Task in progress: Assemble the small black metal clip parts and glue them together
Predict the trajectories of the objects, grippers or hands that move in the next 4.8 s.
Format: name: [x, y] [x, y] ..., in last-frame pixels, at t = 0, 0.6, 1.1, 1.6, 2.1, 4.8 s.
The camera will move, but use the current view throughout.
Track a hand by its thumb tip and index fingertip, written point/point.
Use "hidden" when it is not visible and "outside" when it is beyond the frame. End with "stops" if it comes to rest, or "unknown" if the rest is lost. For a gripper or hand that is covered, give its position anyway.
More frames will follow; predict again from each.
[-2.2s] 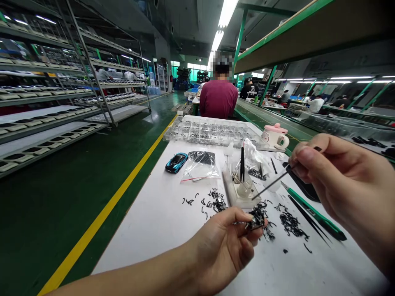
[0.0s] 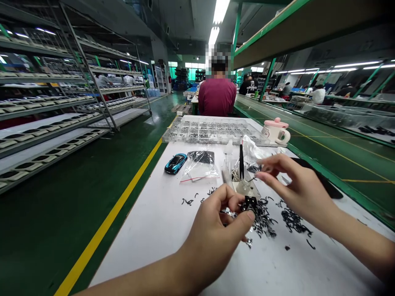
small black metal clip assembly: [249, 206] [257, 211] [260, 211] [266, 221] [264, 220] hidden
left hand: [254, 214]/[233, 217] [262, 215]/[243, 216] [256, 207]/[247, 209] [258, 209]/[247, 212] [256, 207]/[245, 210] [216, 169]/[218, 174]
right hand: [261, 176]/[264, 172] [264, 227]/[257, 204] [269, 227]/[264, 212] [275, 226]/[264, 219] [269, 225]/[263, 224] outside

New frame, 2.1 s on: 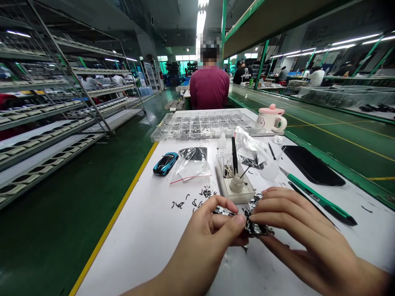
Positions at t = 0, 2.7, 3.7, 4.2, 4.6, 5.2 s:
thin metal glue applicator rod: [244, 173] hidden hidden hidden [240, 161] [253, 164]
left hand: [247, 211]/[235, 214] [203, 170]/[205, 174] [238, 171]/[226, 171] [259, 171]/[251, 155] [248, 141]/[237, 145] [258, 136]/[244, 139]
right hand: [263, 229]/[255, 230] outside [270, 166]/[268, 165] [276, 159]/[275, 146] [285, 154]/[282, 141] [296, 150]/[292, 135]

